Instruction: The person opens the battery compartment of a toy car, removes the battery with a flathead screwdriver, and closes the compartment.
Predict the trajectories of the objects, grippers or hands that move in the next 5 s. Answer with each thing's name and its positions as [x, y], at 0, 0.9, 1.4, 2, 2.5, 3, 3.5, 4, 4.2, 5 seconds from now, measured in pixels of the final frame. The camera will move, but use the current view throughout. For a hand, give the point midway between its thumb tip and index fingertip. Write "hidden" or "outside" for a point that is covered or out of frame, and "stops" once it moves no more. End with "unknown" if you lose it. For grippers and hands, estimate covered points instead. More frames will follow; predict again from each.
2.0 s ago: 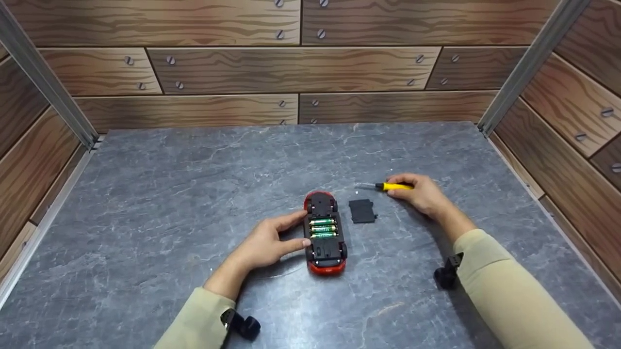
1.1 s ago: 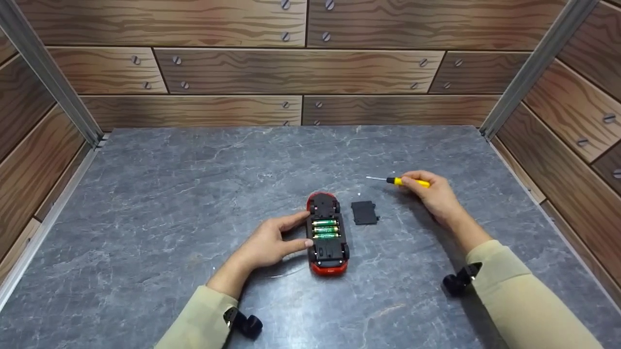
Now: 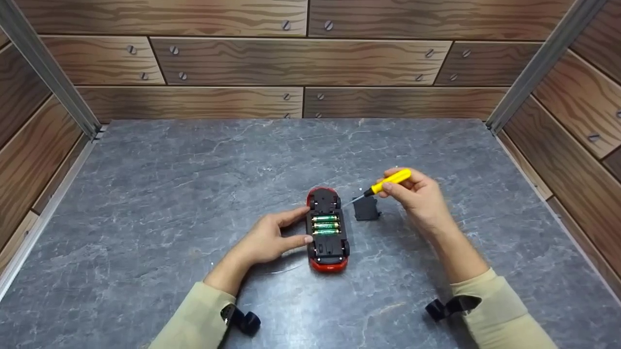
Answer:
yellow-handled screwdriver: [380, 186] [368, 197] [366, 198] stops
right hand: [390, 186] [377, 199] [375, 201] [371, 202] [369, 201] [366, 204] [366, 204] [368, 203] stops

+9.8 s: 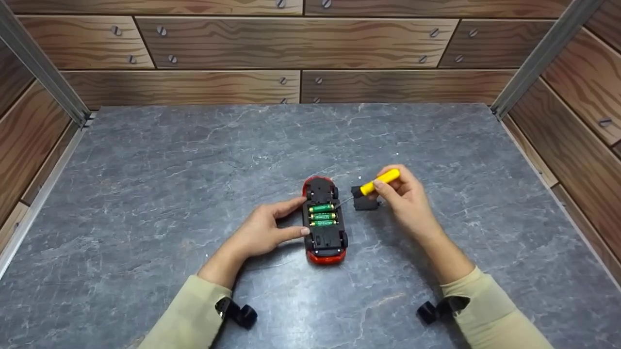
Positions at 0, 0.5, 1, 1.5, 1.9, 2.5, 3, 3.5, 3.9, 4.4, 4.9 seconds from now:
yellow-handled screwdriver: [372, 186] [372, 188] [370, 190] [368, 190] [366, 190] [364, 192] [357, 193] [359, 193] [361, 194] stops
right hand: [383, 185] [382, 188] [380, 188] [378, 189] [375, 186] [373, 188] [366, 193] [368, 193] [370, 194] [374, 195] [376, 196]

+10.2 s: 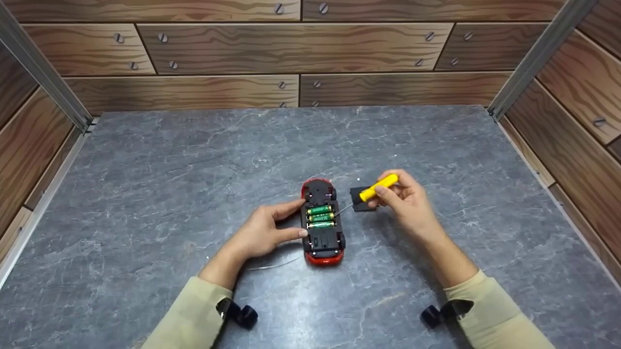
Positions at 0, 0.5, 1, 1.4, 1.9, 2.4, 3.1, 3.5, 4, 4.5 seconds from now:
yellow-handled screwdriver: [371, 192] [372, 191] [372, 191] [373, 188] [376, 187] [370, 194] [363, 200] [361, 200] stops
right hand: [384, 190] [384, 189] [385, 189] [386, 187] [388, 186] [383, 192] [374, 198] [371, 199] stops

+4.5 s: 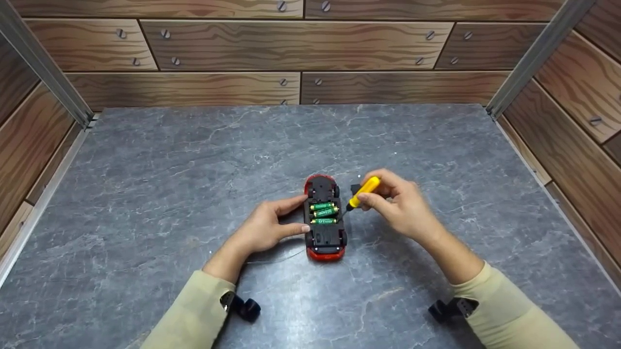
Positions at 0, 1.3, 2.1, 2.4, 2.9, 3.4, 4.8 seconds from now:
yellow-handled screwdriver: [359, 198] [362, 199] [366, 199] [368, 199] [372, 201] [373, 201] [392, 175]
right hand: [368, 197] [370, 201] [378, 200] [380, 200] [384, 200] [386, 201] [407, 175]

